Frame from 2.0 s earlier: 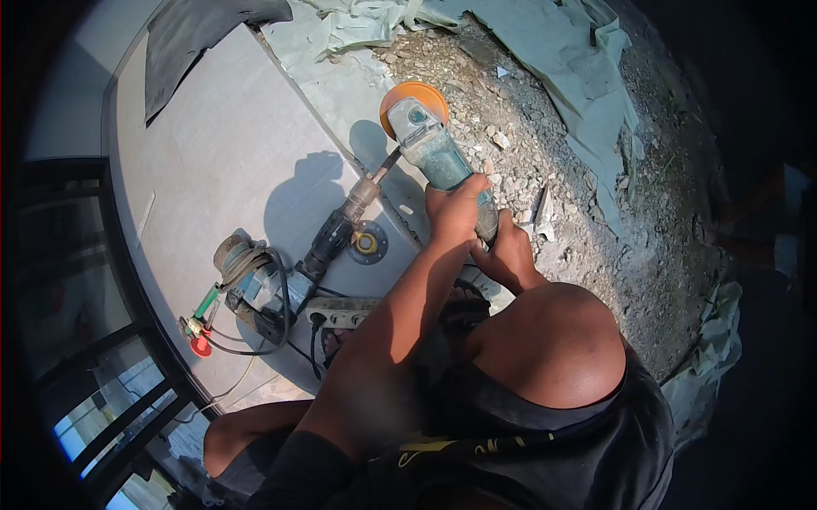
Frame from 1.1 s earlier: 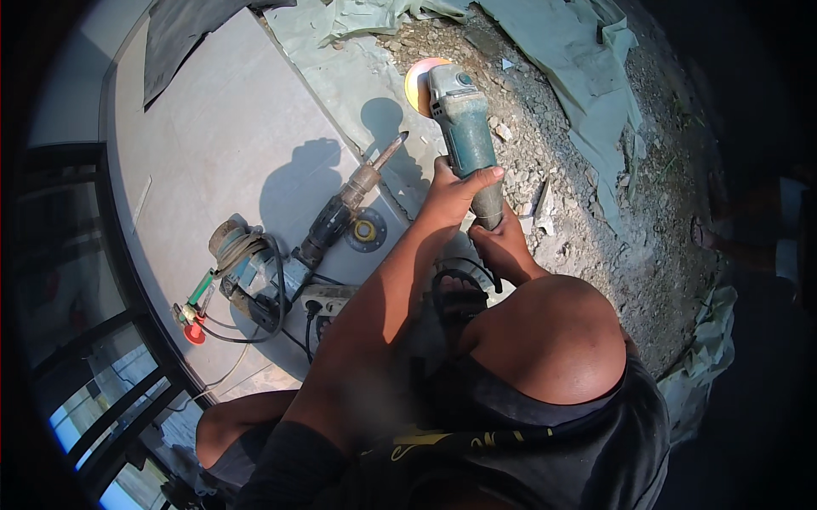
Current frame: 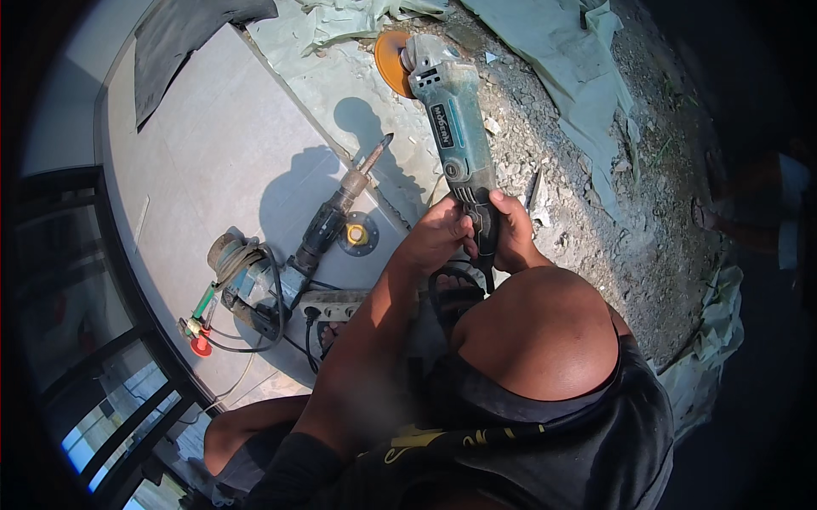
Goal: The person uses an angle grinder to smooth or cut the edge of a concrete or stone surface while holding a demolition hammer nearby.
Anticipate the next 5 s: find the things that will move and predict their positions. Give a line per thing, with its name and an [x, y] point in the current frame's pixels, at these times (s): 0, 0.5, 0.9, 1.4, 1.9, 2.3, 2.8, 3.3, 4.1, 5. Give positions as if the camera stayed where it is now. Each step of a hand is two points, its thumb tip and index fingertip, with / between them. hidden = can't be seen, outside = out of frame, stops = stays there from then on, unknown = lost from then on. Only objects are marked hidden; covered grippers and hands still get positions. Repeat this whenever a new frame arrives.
teal angle grinder with orange disc: [452, 127] [444, 130] [433, 130] [424, 144] [435, 158] [468, 126] [455, 130] [454, 126] [447, 128] [448, 128]
left hand: [467, 217]/[479, 202] [462, 219]/[468, 216] [463, 219]/[473, 200] [448, 171]/[462, 181] [475, 178]/[462, 177] [503, 161]/[477, 172] [306, 292]/[287, 266] [313, 298]/[287, 260] stops
right hand: [495, 185]/[459, 210] [479, 182]/[452, 212] [470, 188]/[448, 211] [448, 217]/[474, 214] [459, 231]/[488, 189] [475, 184]/[506, 136] [472, 173]/[494, 147] [467, 167]/[483, 138] [462, 168]/[478, 140] [457, 167]/[471, 147]

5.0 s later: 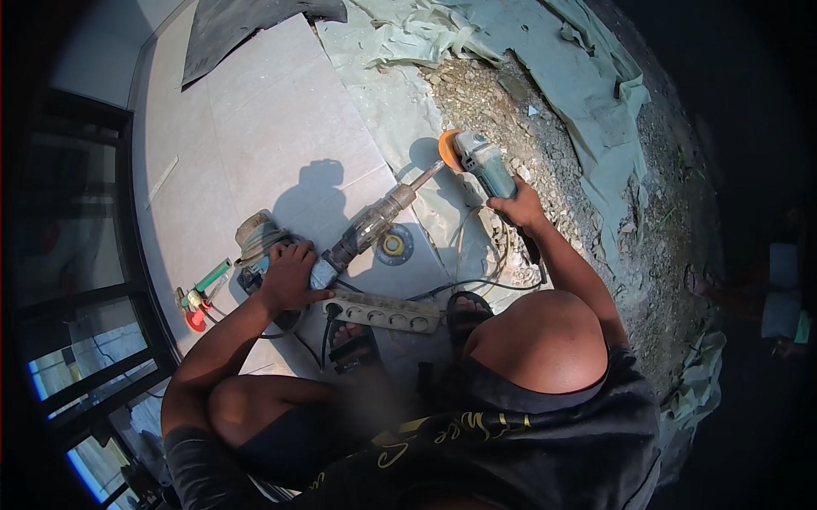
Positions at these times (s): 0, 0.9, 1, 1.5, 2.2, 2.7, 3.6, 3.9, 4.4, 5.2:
teal angle grinder with orange disc: [486, 166] [486, 165] [486, 163] [482, 167] [483, 164] [492, 172] [504, 198] [503, 201] [502, 202] [496, 203]
left hand: [329, 296]/[312, 256] [327, 296]/[312, 259] [327, 296]/[312, 259] [325, 297]/[313, 260] [266, 211]/[271, 230] [255, 228]/[240, 221] [258, 250]/[227, 221] [258, 250]/[227, 222] [258, 248]/[226, 220] [254, 235]/[227, 211]
right hand: [490, 202]/[503, 186] [487, 203]/[499, 187] [487, 203]/[500, 187] [486, 204]/[500, 187] [488, 204]/[505, 182] [499, 212]/[515, 191] [508, 240]/[527, 216] [507, 242]/[519, 223] [505, 240]/[518, 223] [495, 243]/[509, 224]

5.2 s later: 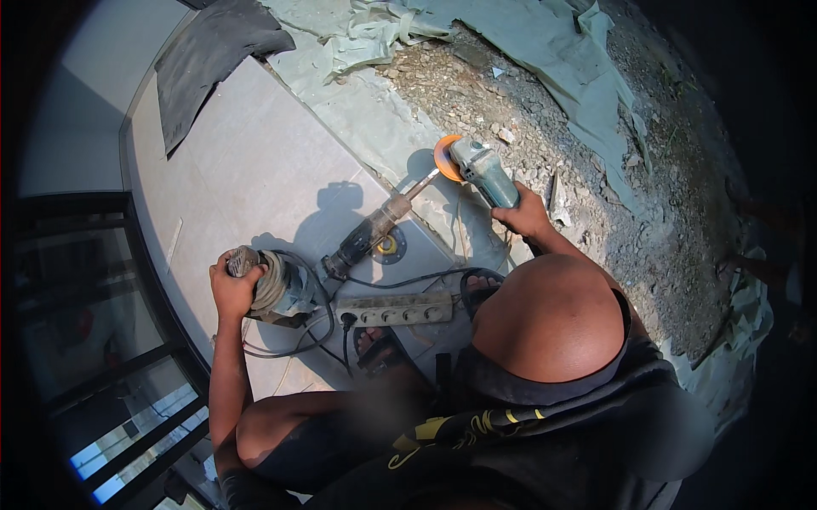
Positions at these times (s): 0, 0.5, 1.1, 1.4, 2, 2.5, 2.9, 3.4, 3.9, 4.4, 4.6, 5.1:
teal angle grinder with orange disc: [485, 173] [485, 174] [482, 173] [484, 173] [479, 175] [483, 173] [480, 172] [482, 167] [481, 158] stops
left hand: [261, 268]/[232, 253] [257, 257]/[235, 245] [255, 252]/[243, 244] [256, 252]/[244, 243] [255, 249]/[246, 242] [255, 250]/[247, 242] [255, 251]/[245, 243] [257, 265]/[234, 252] [263, 277]/[231, 262] [263, 278]/[232, 263] stops
right hand: [494, 213]/[506, 191] [491, 213]/[503, 191] [489, 214]/[503, 190] [490, 214]/[504, 192] [487, 217]/[500, 193] [488, 214]/[502, 190] [487, 214]/[503, 187] [494, 207]/[506, 184] [497, 197]/[508, 173] stops

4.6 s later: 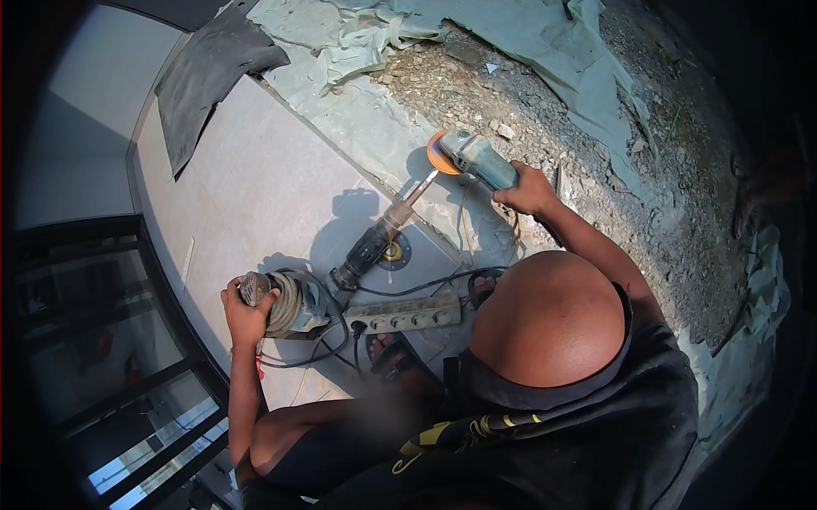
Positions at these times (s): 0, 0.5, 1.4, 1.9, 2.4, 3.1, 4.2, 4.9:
right hand: [499, 198]/[509, 172] [496, 196]/[504, 173] [492, 189]/[502, 160] [491, 188]/[502, 153] [492, 188]/[502, 156] stops

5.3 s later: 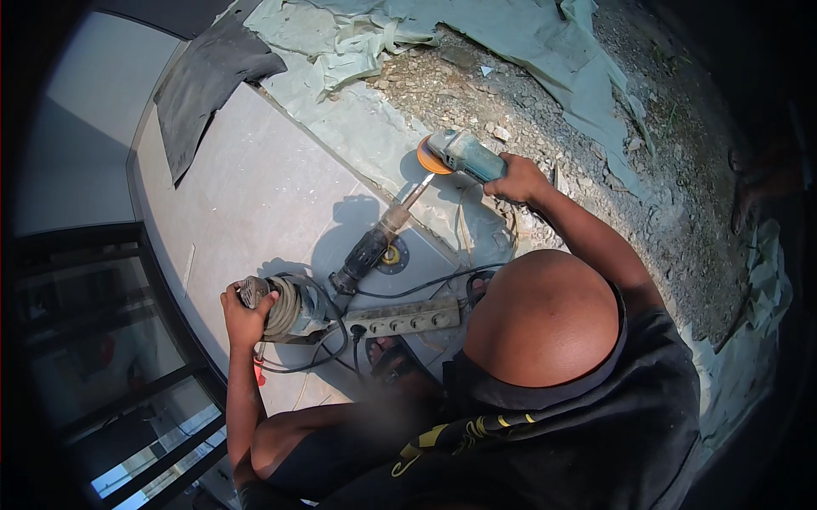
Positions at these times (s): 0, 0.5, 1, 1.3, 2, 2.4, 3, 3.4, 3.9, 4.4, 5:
demolition hammer with chisel bit: [337, 287] [333, 287] [333, 285] [333, 286] [334, 283] [332, 283] [329, 286] [328, 282] [331, 276] [353, 298] [354, 299]
left hand: [272, 296]/[239, 285] [260, 279]/[240, 272] [263, 263]/[257, 262] [263, 262]/[258, 262] [265, 257]/[258, 258] [268, 253]/[262, 255] [270, 249]/[260, 251] [339, 306]/[312, 269] [343, 290]/[325, 270] [365, 314]/[341, 288] [363, 318]/[344, 282]
right hand: [489, 192]/[498, 169] [488, 196]/[498, 172] [482, 200]/[494, 174] [483, 200]/[496, 175] [482, 200]/[496, 175] [482, 201]/[497, 175] [481, 202]/[496, 176] [489, 199]/[503, 178] [490, 203]/[503, 182] [494, 200]/[509, 175] [483, 207]/[498, 182]

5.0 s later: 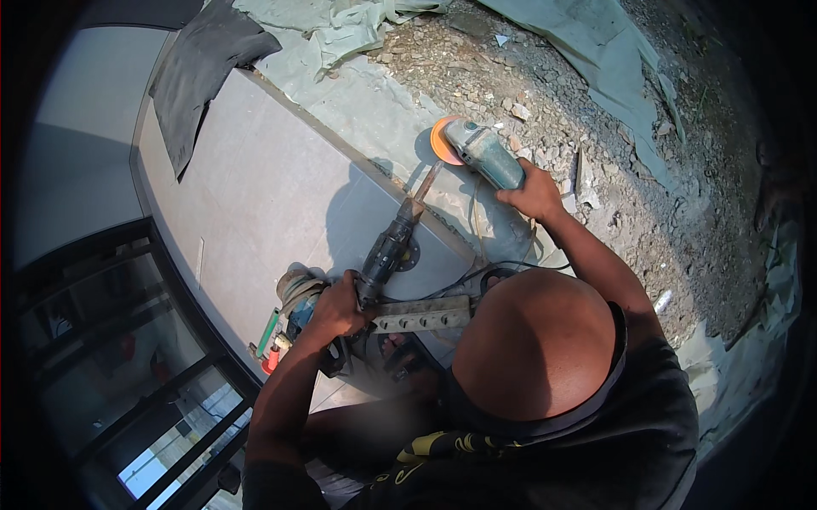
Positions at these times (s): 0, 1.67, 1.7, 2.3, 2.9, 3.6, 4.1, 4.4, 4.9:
teal angle grinder with orange disc: [486, 154] [486, 157] [486, 156] [485, 152] [483, 148] [479, 137] stops
right hand: [500, 197]/[516, 167] [496, 195]/[509, 174] [496, 197]/[509, 175] [497, 194]/[509, 170] [499, 188]/[513, 161] [503, 173]/[510, 143] [504, 164]/[509, 138] stops

